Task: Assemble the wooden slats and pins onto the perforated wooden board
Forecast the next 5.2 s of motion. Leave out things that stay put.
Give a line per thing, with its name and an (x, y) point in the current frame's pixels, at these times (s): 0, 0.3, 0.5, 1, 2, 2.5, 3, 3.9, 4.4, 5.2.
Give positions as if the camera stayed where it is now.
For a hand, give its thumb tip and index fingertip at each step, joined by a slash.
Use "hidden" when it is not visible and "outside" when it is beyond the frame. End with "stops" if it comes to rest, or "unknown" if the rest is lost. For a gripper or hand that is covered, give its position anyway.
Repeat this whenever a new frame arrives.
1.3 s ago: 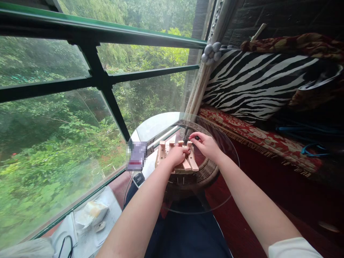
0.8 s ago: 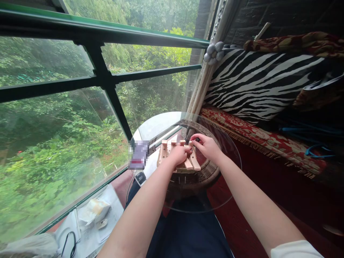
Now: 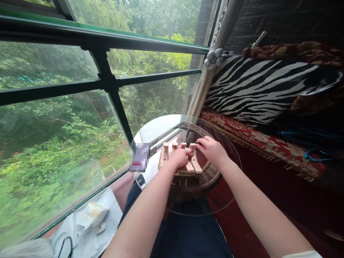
right hand: (197, 143)/(195, 141) (198, 144)/(193, 138) (198, 143)/(196, 142) (197, 142)/(196, 141) (195, 143)/(197, 142) (199, 141)/(195, 136) (199, 141)/(198, 133) (199, 139)/(197, 136) (195, 142)/(196, 136) (195, 140)/(193, 135)

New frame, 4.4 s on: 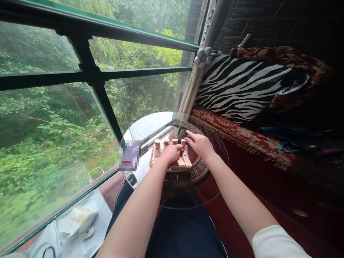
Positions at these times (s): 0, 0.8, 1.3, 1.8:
right hand: (186, 138)/(187, 132) (186, 136)/(183, 132) (185, 136)/(186, 135) (189, 153)/(189, 150)

